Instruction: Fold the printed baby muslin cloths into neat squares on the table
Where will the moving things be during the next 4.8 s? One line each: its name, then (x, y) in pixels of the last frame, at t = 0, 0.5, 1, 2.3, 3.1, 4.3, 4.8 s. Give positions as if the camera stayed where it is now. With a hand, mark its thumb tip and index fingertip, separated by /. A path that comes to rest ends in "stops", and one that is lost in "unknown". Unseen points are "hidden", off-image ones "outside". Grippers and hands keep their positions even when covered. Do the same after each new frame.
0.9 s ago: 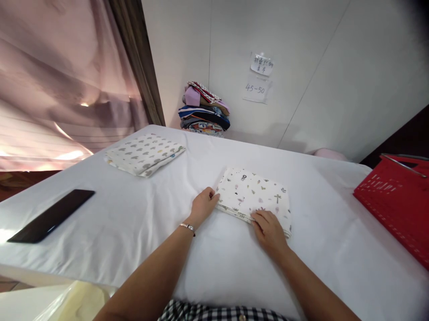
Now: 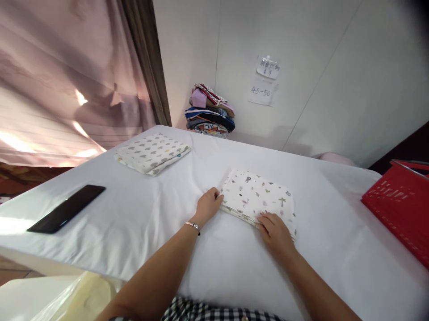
left hand: (220, 196)/(218, 199) (227, 198)/(228, 192) (232, 209)/(235, 206) (226, 190)/(221, 185) (231, 182)/(226, 181) unknown
right hand: (261, 224)/(257, 221) (262, 224)/(258, 220) (246, 214)/(242, 211) (288, 225)/(290, 215) (258, 207)/(253, 197) (246, 210)/(242, 199) (246, 210)/(242, 199)

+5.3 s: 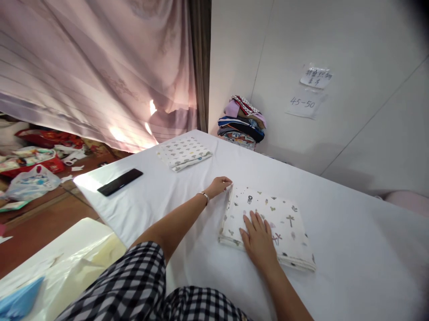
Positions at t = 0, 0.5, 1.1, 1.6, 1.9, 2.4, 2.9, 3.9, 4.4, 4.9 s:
white muslin cloth with small animal and tree print: (267, 225) (266, 224) (266, 224) (266, 224) (267, 227) (267, 226) (267, 226) (259, 221) (257, 220) (261, 220)
left hand: (231, 184)/(232, 185) (237, 197)/(230, 199) (235, 203)/(228, 205) (229, 211)/(226, 214) (231, 214)/(226, 219) (231, 201)/(229, 207) (238, 186)/(233, 192) (236, 181)/(233, 188) (238, 181)/(234, 188) (238, 201)/(235, 188)

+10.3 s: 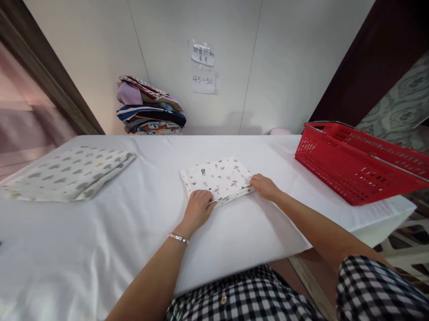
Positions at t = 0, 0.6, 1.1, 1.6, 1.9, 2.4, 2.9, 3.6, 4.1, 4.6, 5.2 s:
white muslin cloth with small animal and tree print: (217, 179) (218, 180) (219, 181) (220, 183) stops
left hand: (213, 202)/(213, 203) (213, 204)/(213, 205) (211, 205)/(211, 207) (210, 211)/(209, 216) (204, 201)/(205, 204) (196, 203)/(200, 203) (177, 175)/(181, 169) (180, 172)/(188, 170) (177, 178)/(186, 172) (180, 175)/(186, 173) (177, 177)/(182, 172)
right hand: (254, 185)/(250, 187) (255, 191)/(251, 190) (256, 190)/(251, 190) (245, 196)/(239, 195) (245, 196)/(241, 195) (210, 211)/(202, 200) (211, 219)/(198, 211) stops

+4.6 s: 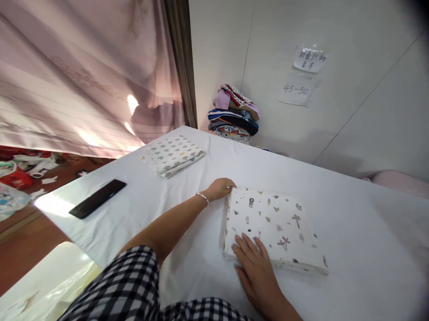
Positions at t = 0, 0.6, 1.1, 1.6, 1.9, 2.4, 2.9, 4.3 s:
left hand: (230, 189)/(236, 189) (227, 190)/(233, 187) (240, 213)/(244, 204) (244, 232)/(249, 219) (244, 233)/(249, 219) (244, 232)/(247, 218) (244, 232)/(248, 218) (242, 260)/(250, 245)
right hand: (244, 265)/(231, 247) (244, 266)/(231, 248) (240, 265)/(231, 245) (262, 253)/(253, 238) (287, 227)/(290, 215) (280, 210)/(287, 197) (287, 208)/(297, 199) (270, 281)/(268, 253)

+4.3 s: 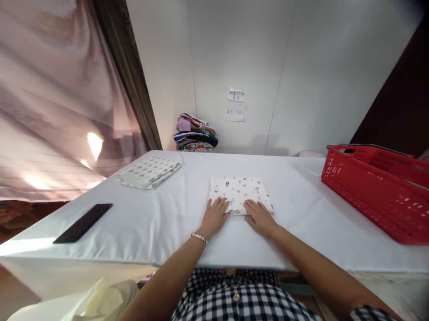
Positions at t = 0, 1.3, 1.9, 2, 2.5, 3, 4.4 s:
left hand: (228, 213)/(231, 203) (228, 215)/(231, 204) (222, 218)/(228, 207) (221, 217)/(228, 207) (220, 215)/(228, 206) (219, 215)/(227, 205) (218, 208)/(226, 207)
right hand: (247, 216)/(242, 203) (255, 217)/(246, 206) (255, 217)/(245, 205) (255, 217)/(245, 206) (255, 217)/(245, 205) (251, 218)/(245, 204) (276, 213)/(264, 205)

